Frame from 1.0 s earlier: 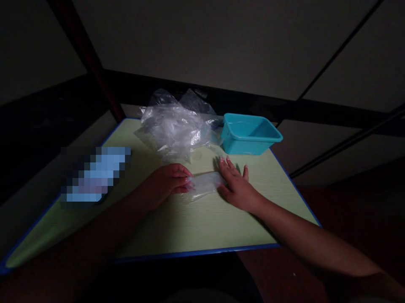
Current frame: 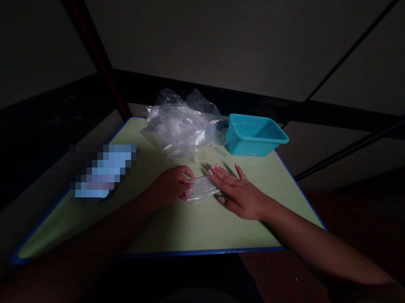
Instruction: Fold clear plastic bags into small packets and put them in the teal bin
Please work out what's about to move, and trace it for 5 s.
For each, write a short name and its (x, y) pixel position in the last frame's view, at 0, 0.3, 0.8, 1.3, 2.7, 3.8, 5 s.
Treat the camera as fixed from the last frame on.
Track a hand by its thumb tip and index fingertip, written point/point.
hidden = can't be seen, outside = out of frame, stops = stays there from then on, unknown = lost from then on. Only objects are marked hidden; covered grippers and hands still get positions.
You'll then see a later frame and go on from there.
folded clear plastic bag: (203, 189) (203, 189) (204, 189) (204, 190) (206, 190) (205, 189) (213, 194)
left hand: (194, 187)/(194, 181) (194, 188)/(195, 182) (194, 192)/(197, 182) (194, 187)/(193, 175) (207, 211)/(209, 185) (193, 225)/(205, 200) (220, 203)/(221, 175)
right hand: (222, 197)/(209, 173) (219, 201)/(209, 176) (218, 200)/(210, 175) (217, 202)/(209, 176) (214, 210)/(207, 179) (214, 209)/(208, 181) (215, 206)/(206, 184)

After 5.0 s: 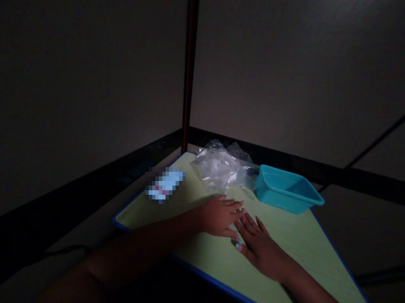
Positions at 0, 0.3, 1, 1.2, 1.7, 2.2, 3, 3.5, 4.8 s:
folded clear plastic bag: (237, 231) (234, 229) (229, 224) (232, 225) (229, 222) (232, 224) (234, 221) stops
left hand: (242, 241)/(247, 214) (266, 267)/(279, 237) (214, 231)/(228, 207) (218, 250)/(237, 227) (217, 252)/(233, 233) (216, 244)/(230, 233) (223, 243)/(230, 230) (226, 253)/(234, 230) (226, 244)/(237, 220)

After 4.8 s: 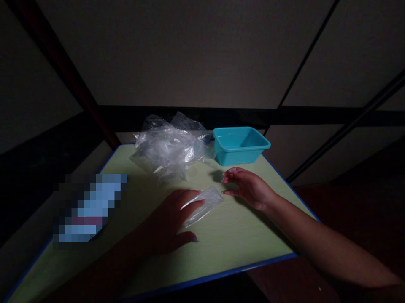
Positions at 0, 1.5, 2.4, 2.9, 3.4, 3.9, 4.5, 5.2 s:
left hand: (198, 242)/(205, 203) (203, 239)/(205, 216) stops
right hand: (231, 172)/(229, 173) (228, 174)/(227, 174) (225, 177)/(226, 177) (227, 179)/(225, 179) (217, 196)/(219, 193) (216, 204)/(223, 199) (212, 202)/(215, 189) (212, 197)/(211, 188)

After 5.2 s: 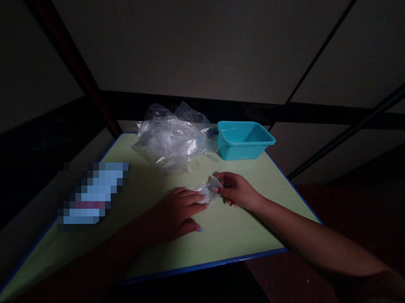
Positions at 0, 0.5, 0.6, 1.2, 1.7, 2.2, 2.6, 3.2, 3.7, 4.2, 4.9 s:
folded clear plastic bag: (206, 193) (206, 194) (206, 193) (206, 191) (206, 191) (199, 196) (199, 197) (197, 198) (196, 199) stops
left hand: (201, 229)/(208, 208) (201, 228)/(206, 207) (201, 226)/(206, 207) (201, 228)/(207, 205) (202, 227)/(207, 206) (195, 213)/(199, 202) (194, 213)/(201, 203) (191, 206)/(191, 205) (189, 195)/(190, 188) (186, 196)/(187, 194) (184, 195)/(187, 193)
right hand: (213, 190)/(213, 181) (216, 191)/(214, 192) (216, 188)/(215, 190) (208, 198)/(209, 186) (209, 194)/(203, 182) (209, 201)/(199, 184) (208, 200)/(198, 182) (210, 205)/(195, 187) (209, 206)/(194, 188) (207, 227)/(188, 203) (209, 239)/(187, 205)

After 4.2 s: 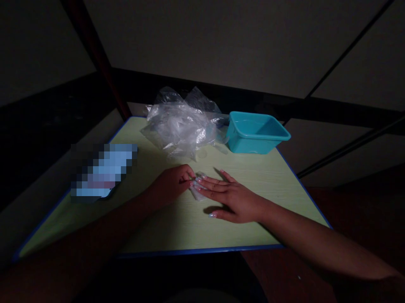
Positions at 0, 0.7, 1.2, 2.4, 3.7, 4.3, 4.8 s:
left hand: (192, 183)/(193, 181) (190, 182)/(194, 180) (197, 186)/(196, 186) (201, 202)/(195, 203) (198, 210)/(195, 202) (197, 208)/(193, 202) (196, 208)/(192, 203)
right hand: (211, 215)/(195, 189) (212, 226)/(194, 191) (213, 227)/(194, 194) (214, 225)/(198, 185) (210, 208)/(201, 181) (212, 218)/(197, 191) (216, 223)/(203, 197)

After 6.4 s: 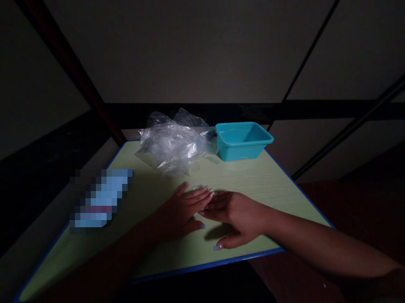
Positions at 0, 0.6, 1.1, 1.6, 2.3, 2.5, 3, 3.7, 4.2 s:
left hand: (206, 226)/(212, 195) (195, 202)/(198, 186) (198, 208)/(208, 196) (199, 213)/(202, 184) (199, 226)/(203, 196) (197, 230)/(196, 210) (196, 217)/(197, 209) (197, 217)/(198, 212) (195, 213)/(198, 212)
right hand: (216, 252)/(198, 215) (216, 251)/(198, 215) (215, 247)/(197, 216) (212, 226)/(198, 205) (212, 241)/(191, 208) (212, 240)/(190, 209) (211, 231)/(192, 207) (207, 217)/(195, 192) (211, 228)/(200, 209)

